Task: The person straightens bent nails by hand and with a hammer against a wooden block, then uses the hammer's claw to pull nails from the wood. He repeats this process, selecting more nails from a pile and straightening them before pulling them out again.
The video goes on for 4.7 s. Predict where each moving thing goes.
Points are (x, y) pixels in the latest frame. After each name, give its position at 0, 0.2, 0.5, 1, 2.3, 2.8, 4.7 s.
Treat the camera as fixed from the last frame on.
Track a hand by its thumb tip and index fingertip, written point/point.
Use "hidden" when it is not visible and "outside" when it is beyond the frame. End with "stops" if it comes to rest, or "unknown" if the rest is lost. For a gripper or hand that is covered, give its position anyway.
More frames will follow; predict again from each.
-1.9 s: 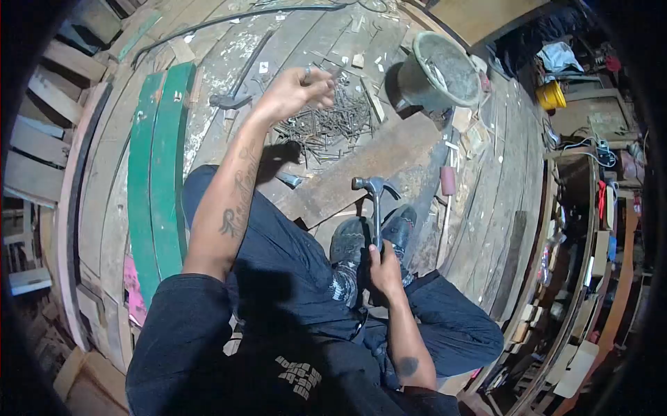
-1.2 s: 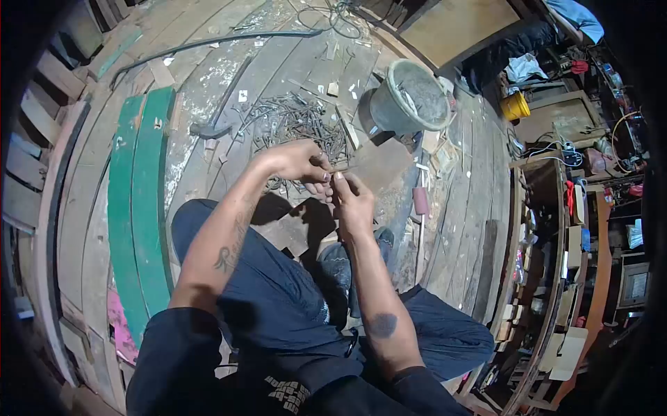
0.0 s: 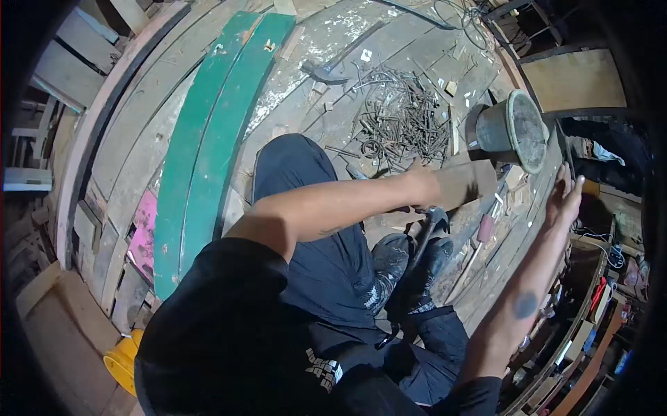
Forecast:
left hand: (424, 208)/(424, 196) (418, 211)/(421, 198) (417, 214)/(420, 201) (423, 217)/(426, 204) (394, 140)/(390, 137) (408, 122)/(411, 123) (400, 148)/(391, 145)
right hand: (578, 177)/(566, 173) (591, 185)/(580, 183) (606, 200)/(595, 181) (352, 200)/(361, 202) (421, 243)/(424, 240) (417, 241)/(420, 246) (417, 241)/(420, 245)

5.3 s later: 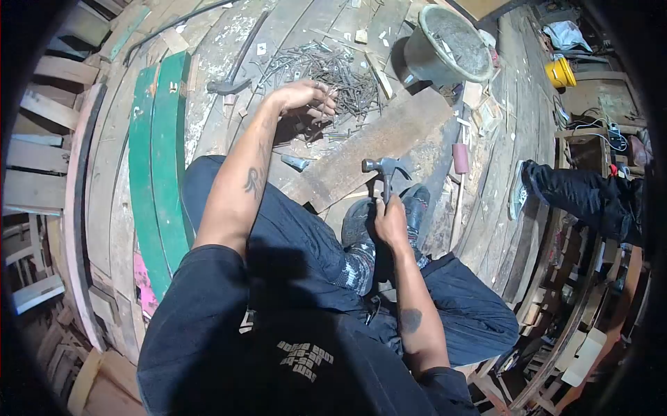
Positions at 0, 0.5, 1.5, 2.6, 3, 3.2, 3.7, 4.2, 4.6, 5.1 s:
claw hammer with dark handle: (387, 192) (387, 191) (362, 197) (362, 197) (362, 197) (362, 197) (362, 197) (362, 197) (362, 197) (387, 197)
rusty nail: (326, 100) (324, 68) (379, 112) hidden hidden hidden hidden hidden hidden hidden
bent rusty nail: hidden hidden hidden hidden hidden hidden hidden (359, 96) (382, 130) (371, 142)
left hand: (327, 97)/(332, 97) (333, 69)/(337, 76) (371, 124)/(366, 120) (354, 159)/(348, 162) (351, 170)/(346, 174) (348, 175)/(350, 177) (355, 184)/(349, 184) (348, 114)/(345, 110) (374, 132)/(371, 123) (362, 144)/(358, 138)
right hand: (379, 200)/(386, 203) (379, 200)/(386, 202) (401, 103)/(395, 112) (341, 104)/(348, 102) (347, 86)/(341, 84) (388, 53)/(385, 49) (338, 99)/(333, 86) (366, 93)/(365, 95) (394, 150)/(393, 151) (382, 214)/(392, 202)

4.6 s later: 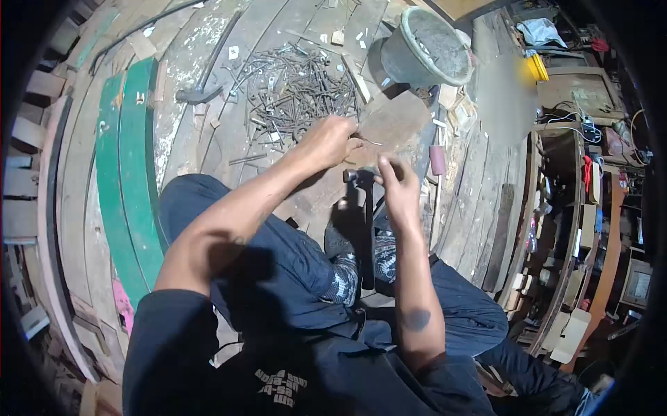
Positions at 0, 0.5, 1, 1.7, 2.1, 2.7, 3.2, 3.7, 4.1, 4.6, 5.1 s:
claw hammer with dark handle: (369, 216) (373, 209) (387, 205) (404, 184) (384, 181) (400, 175) (398, 178) (384, 183) (386, 182) (383, 183) (395, 179)
bent rusty nail: (367, 140) (352, 151) stops
left hand: (359, 144)/(355, 134) (344, 154)/(339, 148) (339, 147)/(333, 144) (346, 147)/(339, 140) (347, 150)/(337, 141) (347, 150)/(337, 142) (346, 150)/(339, 140) stops
right hand: (380, 162)/(378, 162) (366, 224)/(374, 211) (378, 215)/(377, 213) (381, 207)/(389, 194) (371, 199)/(377, 191) (378, 200)/(384, 191) (377, 199)/(382, 198) (367, 202)/(374, 203) (369, 201)/(374, 204) (370, 199)/(376, 205) (374, 195)/(380, 200)

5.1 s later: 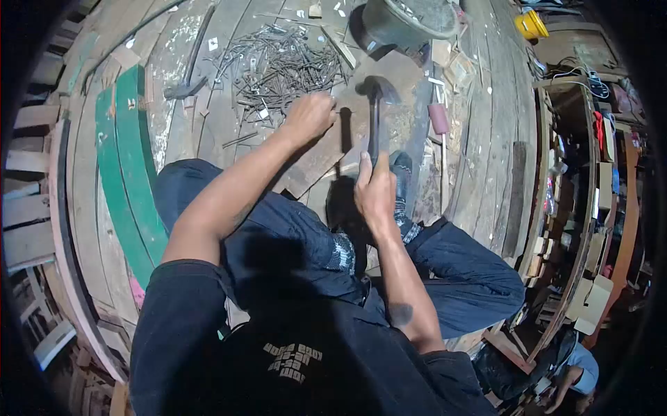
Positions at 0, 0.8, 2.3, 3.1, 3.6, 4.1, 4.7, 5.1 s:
claw hammer with dark handle: (374, 131) (373, 166) (361, 154) (364, 155) (363, 150) (382, 157) (392, 155) (378, 151)
bent rusty nail: (341, 111) (340, 122) hidden hidden hidden (342, 137) (342, 128) (337, 124)
left hand: (333, 115)/(328, 105) (333, 121)/(327, 113) (447, 346)/(450, 342) (447, 362)/(453, 359) (456, 271)/(457, 262) (333, 140)/(329, 131) (334, 134)/(329, 127) (332, 129)/(327, 121)
right hand: (363, 154)/(371, 160) (367, 180)/(369, 178) (354, 177)/(359, 163) (355, 182)/(364, 168) (359, 184)/(361, 181) (379, 183)/(379, 182) (387, 190)/(386, 187) (377, 191)/(377, 191)

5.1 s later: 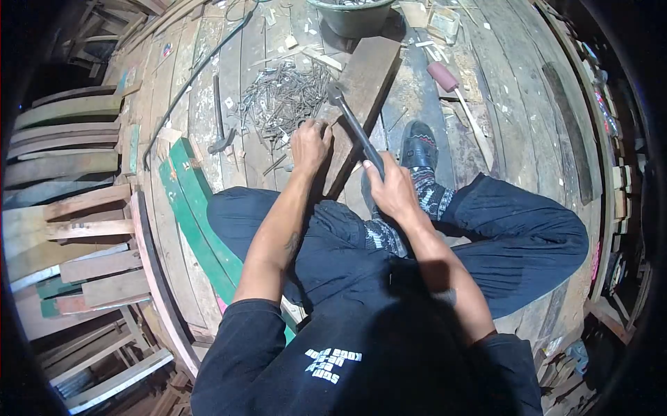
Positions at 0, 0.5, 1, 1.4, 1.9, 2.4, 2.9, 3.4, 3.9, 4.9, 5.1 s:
right hand: (370, 163)/(378, 165) (371, 162)/(379, 163) (372, 166)/(381, 165) (374, 165)/(381, 166) (372, 165)/(380, 165) (365, 161)/(375, 160) (368, 165)/(379, 163) (368, 167)/(379, 168) (367, 163)/(377, 164) (366, 155)/(374, 151) (368, 159)/(377, 156)

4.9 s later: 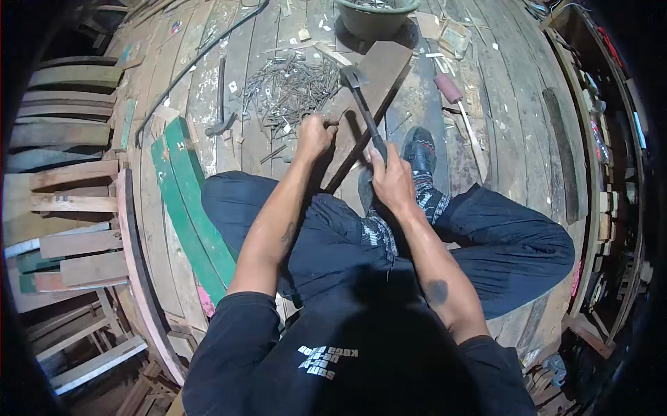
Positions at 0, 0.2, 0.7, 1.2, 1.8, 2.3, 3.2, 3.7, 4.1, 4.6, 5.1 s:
claw hammer with dark handle: (368, 118) (366, 122) (366, 120) (378, 121) (367, 128) (360, 135) (357, 129) (362, 137) (360, 135) (362, 128) (358, 135)
right hand: (374, 151)/(381, 149) (375, 156)/(382, 155) (375, 153)/(380, 153) (383, 151)/(386, 153) (376, 159)/(381, 161) (372, 164)/(379, 165) (369, 160)/(376, 160) (371, 161)/(380, 160) (369, 161)/(381, 163) (369, 158)/(380, 160) (368, 164)/(379, 165)

